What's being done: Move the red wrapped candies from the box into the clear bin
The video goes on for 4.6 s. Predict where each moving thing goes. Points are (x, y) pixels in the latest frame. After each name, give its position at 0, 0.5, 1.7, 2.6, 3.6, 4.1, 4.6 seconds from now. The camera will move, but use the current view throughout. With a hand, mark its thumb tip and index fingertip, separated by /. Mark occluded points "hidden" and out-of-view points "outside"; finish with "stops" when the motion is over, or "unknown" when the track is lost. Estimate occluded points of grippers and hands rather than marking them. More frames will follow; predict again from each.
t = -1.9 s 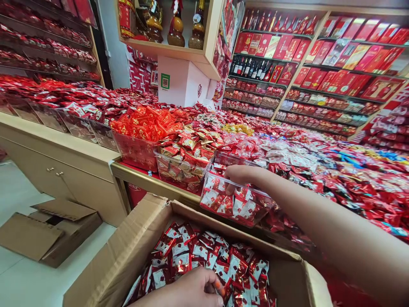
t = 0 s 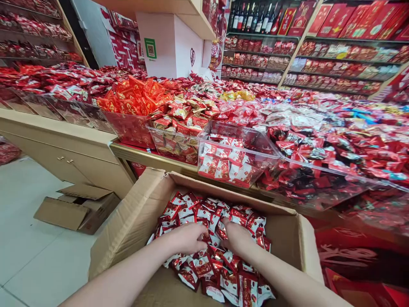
red and white wrapped candy: (222, 229) (215, 215) (215, 210) (214, 218) (244, 135) hidden hidden
left hand: (206, 247)/(209, 239) (217, 218)/(217, 213) (207, 201)/(205, 214) (224, 220)/(222, 231) (219, 222)/(217, 219) (218, 235)/(220, 230) (217, 239)/(221, 236)
right hand: (227, 244)/(223, 227) (223, 214)/(226, 224) (225, 219)/(227, 204) (225, 218)/(226, 228) (250, 142)/(247, 143) (238, 153)/(237, 151) (236, 150)/(231, 152)

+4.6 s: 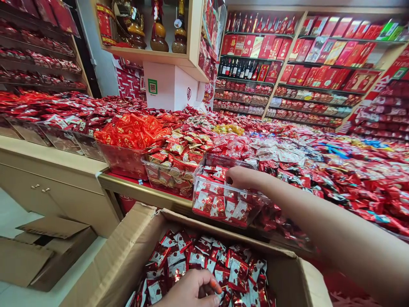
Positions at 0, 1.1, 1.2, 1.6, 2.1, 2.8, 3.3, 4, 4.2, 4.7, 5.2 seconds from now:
red and white wrapped candy: hidden hidden hidden (209, 165) (224, 149) (208, 261) (217, 263) (218, 270) (223, 265) (222, 271) (219, 271)
left hand: (218, 303)/(222, 297) outside/(212, 306) outside/(207, 305) outside (216, 298)/(222, 284) (213, 260)/(220, 254) (213, 254)/(212, 261) (223, 272)/(219, 268) (223, 271)/(217, 256) (221, 267)/(215, 250) (219, 265)/(214, 251)
right hand: (234, 186)/(229, 187) (217, 159)/(212, 159) (220, 149)/(213, 147) (213, 176)/(213, 172) (230, 165)/(229, 164) (219, 280)/(216, 288) (228, 279)/(221, 290) (220, 281)/(221, 277) (226, 273)/(224, 268) (230, 267)/(229, 273) (227, 269)/(224, 278)

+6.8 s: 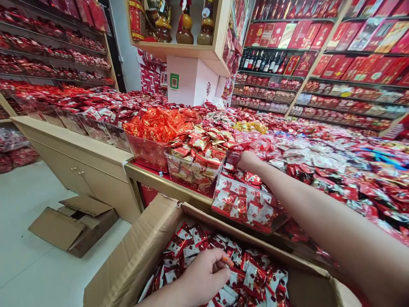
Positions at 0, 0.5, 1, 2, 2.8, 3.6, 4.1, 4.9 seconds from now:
red and white wrapped candy: hidden hidden hidden (233, 249) (231, 254) (234, 256) (232, 256) (232, 261)
left hand: (230, 273)/(233, 271) outside outside/(217, 299) (237, 254)/(233, 242) (238, 261)/(232, 247) (239, 263)/(228, 237) (235, 258)/(230, 247) (242, 264)/(238, 279)
right hand: (235, 161)/(237, 162) outside/(226, 298) outside (241, 260)/(239, 260) (236, 265)/(239, 260) (246, 265)/(242, 244) (241, 269)/(232, 252) (240, 269)/(240, 275)

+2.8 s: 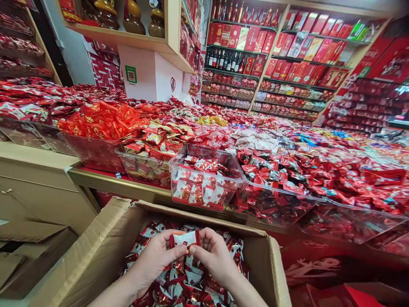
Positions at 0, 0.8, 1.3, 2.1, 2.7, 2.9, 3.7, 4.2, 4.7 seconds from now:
red and white wrapped candy: (185, 240) (187, 241) (187, 242) (186, 246) (189, 250) (193, 244) (189, 256) (188, 245) (210, 141)
left hand: (189, 244)/(188, 234) (189, 246)/(185, 226) (187, 243)/(188, 234) (192, 246)/(192, 260) (192, 249)/(197, 253) (193, 255)/(197, 245) (186, 248)/(197, 252) (190, 252)/(191, 245) (178, 238)/(184, 242)
right hand: (189, 249)/(194, 244) (196, 245)/(196, 229) (195, 251)/(187, 238) (194, 251)/(195, 256) (196, 242)/(198, 247) (202, 237)/(203, 243) (198, 247)/(198, 246) (188, 259)/(189, 248) (211, 146)/(220, 131)

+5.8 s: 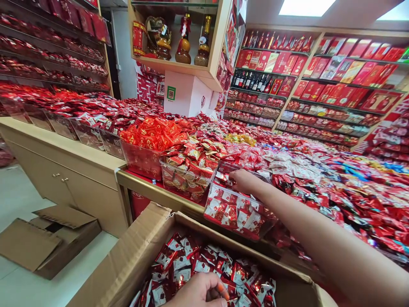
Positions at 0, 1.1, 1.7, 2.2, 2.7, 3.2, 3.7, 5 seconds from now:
red and white wrapped candy: hidden hidden (226, 262) (218, 260) (221, 261) (228, 266) (214, 280) hidden
right hand: (234, 186)/(231, 182) (245, 202)/(239, 201) (225, 277)/(221, 259) (224, 270)/(223, 270) (228, 270)/(227, 265) (232, 281)/(230, 249) outside/(214, 272) (254, 182)/(255, 185)

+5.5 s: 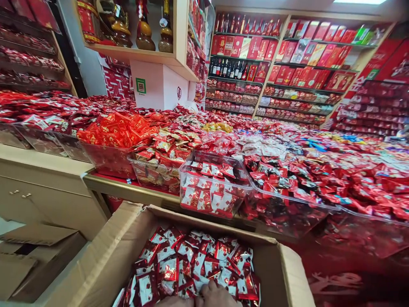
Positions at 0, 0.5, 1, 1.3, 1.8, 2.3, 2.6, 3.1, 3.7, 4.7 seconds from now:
red and white wrapped candy: hidden (190, 258) (198, 250) (201, 249) (195, 254) (196, 253) (196, 255) (193, 253) (208, 157) hidden
right hand: (202, 301)/(200, 297) (213, 284)/(203, 278) (205, 250)/(204, 260) (204, 248)/(201, 246) (203, 255)/(199, 252) (203, 250)/(205, 259) (204, 250)/(205, 258) (195, 268)/(196, 267) (212, 163)/(216, 163) (204, 172)/(205, 172)

